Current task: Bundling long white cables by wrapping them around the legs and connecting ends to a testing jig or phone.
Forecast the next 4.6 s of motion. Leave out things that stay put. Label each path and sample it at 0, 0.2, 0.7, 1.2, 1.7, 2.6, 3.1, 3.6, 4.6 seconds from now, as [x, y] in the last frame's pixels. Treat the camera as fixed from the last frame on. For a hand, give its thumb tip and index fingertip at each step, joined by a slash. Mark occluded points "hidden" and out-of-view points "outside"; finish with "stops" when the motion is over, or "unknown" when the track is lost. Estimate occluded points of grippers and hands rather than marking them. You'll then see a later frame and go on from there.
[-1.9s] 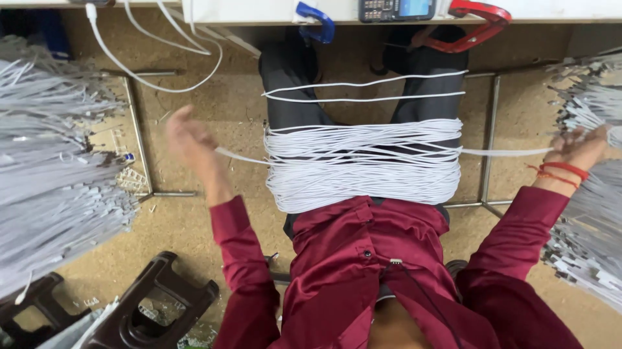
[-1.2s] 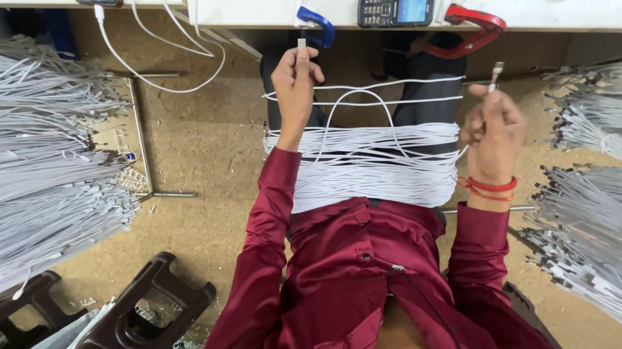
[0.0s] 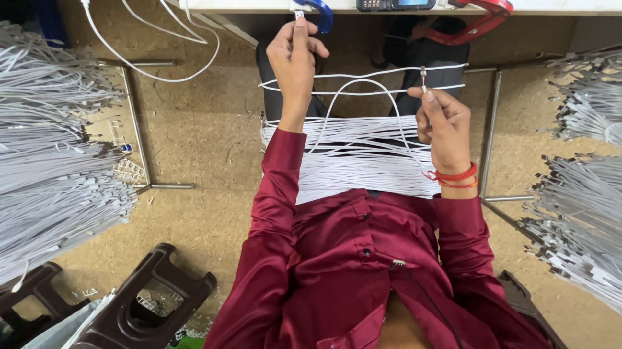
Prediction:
white USB cable: [362, 80] [363, 79] [363, 79] [365, 79] [365, 76] [363, 77] [363, 76] [364, 75] [377, 74]
left hand: [301, 20]/[316, 29] [303, 18]/[319, 28] [298, 12]/[314, 20] [299, 10]/[314, 22] [301, 8]/[314, 21] [300, 11]/[315, 24] [301, 11]/[315, 23] [301, 9]/[318, 21] [75, 50]/[103, 43]
right hand: [427, 94]/[411, 94] [428, 93]/[411, 90] [423, 91]/[407, 87] [431, 52]/[414, 54] [424, 20]/[419, 22] [421, 17]/[415, 18] [422, 16]/[416, 19] [422, 16]/[415, 20] outside

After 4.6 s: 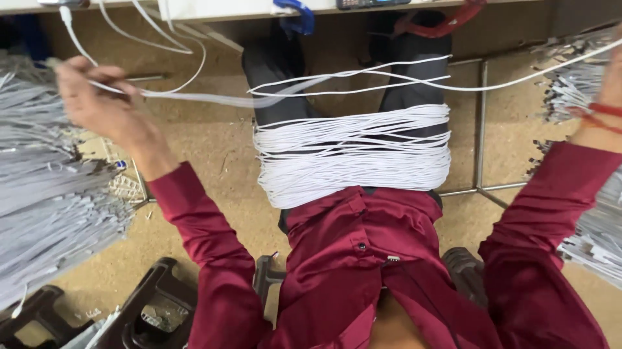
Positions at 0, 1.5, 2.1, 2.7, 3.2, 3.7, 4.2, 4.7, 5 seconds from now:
white USB cable: hidden hidden hidden [364, 135] [350, 144] [349, 150] [362, 144] [367, 158] [366, 159]
left hand: [63, 72]/[90, 63] [269, 95]/[252, 72] [267, 94]/[261, 77] [337, 139]/[343, 134] [209, 158]/[220, 157] [162, 162]/[174, 151] [167, 133]/[184, 123] [291, 47]/[301, 41] [291, 40]/[300, 37]
right hand: outside [428, 75]/[444, 61] [414, 93]/[418, 82] [387, 125]/[383, 121] [450, 124]/[453, 120] [518, 127]/[513, 120] [536, 112]/[529, 105] [485, 69]/[477, 69] [440, 67]/[430, 69]

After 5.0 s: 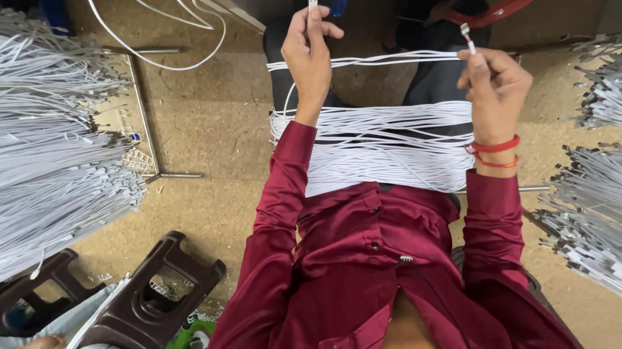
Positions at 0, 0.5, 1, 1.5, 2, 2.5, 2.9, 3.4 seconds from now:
left hand: [316, 13]/[325, 10] [311, 8]/[323, 6] outside/[323, 7] outside/[325, 7] outside outside outside outside/[318, 5]
right hand: [477, 55]/[465, 56] [449, 63]/[438, 63] [442, 58]/[429, 54] [443, 9]/[426, 13] outside/[426, 6] outside/[423, 6] outside/[422, 10] outside/[420, 4]

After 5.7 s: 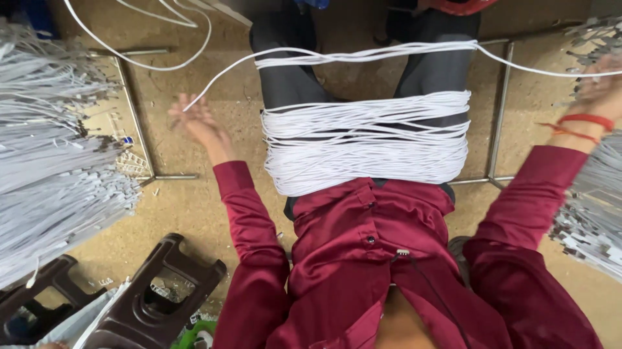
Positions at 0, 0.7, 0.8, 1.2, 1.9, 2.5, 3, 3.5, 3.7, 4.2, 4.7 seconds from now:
white USB cable: hidden [367, 105] [366, 104] [364, 94] [366, 114] [372, 102] [388, 80] [385, 73] [393, 66] stops
left hand: [166, 110]/[176, 96] [262, 78]/[257, 64] [287, 84]/[287, 67] [315, 85]/[346, 90] [173, 131]/[186, 128] [132, 121]/[152, 99] [277, 45]/[294, 26] [301, 25]/[306, 8] [293, 16]/[312, 6] [292, 2]/[314, 11] outside/[316, 17]
right hand: outside [370, 109]/[373, 103] [367, 109]/[371, 105] [376, 96]/[383, 89] [570, 85]/[561, 84] [597, 88]/[575, 97] [510, 54]/[496, 57] [395, 72]/[387, 71] [387, 81]/[379, 81] [380, 87]/[374, 84] [386, 81]/[379, 80]

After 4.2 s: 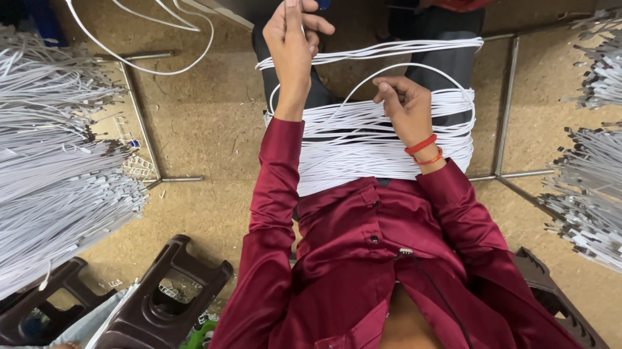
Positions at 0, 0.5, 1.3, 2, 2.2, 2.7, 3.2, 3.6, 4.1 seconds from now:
left hand: [290, 0]/[314, 9] outside/[316, 16] outside/[309, 5] outside/[309, 5] stops
right hand: [381, 84]/[375, 82] [388, 78]/[381, 77] outside/[419, 3] outside outside outside outside/[422, 6] outside/[423, 20] outside/[423, 22]

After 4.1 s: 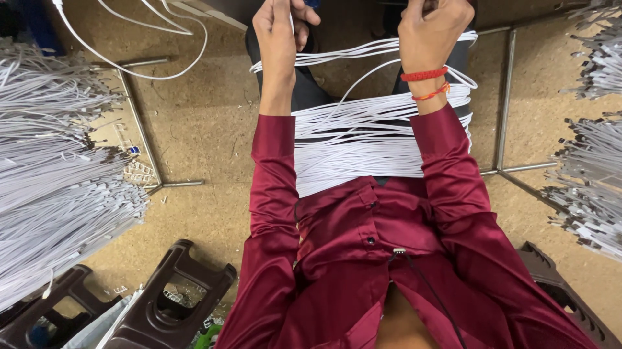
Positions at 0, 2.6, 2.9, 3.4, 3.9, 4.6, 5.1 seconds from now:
white USB cable: [389, 62] [372, 23] hidden hidden hidden hidden hidden
white USB cable: hidden hidden hidden hidden [385, 118] [364, 138] [357, 149]
left hand: outside/[298, 8] [141, 135]/[147, 118] [216, 118]/[231, 119] [278, 94]/[266, 80] [361, 124]/[375, 117] [234, 159]/[246, 159] [241, 177]/[247, 156]
right hand: outside/[417, 15] outside/[612, 39] [571, 62]/[560, 70] [391, 116]/[392, 112] [395, 104]/[399, 101] [497, 107]/[496, 105] [529, 109]/[527, 97]

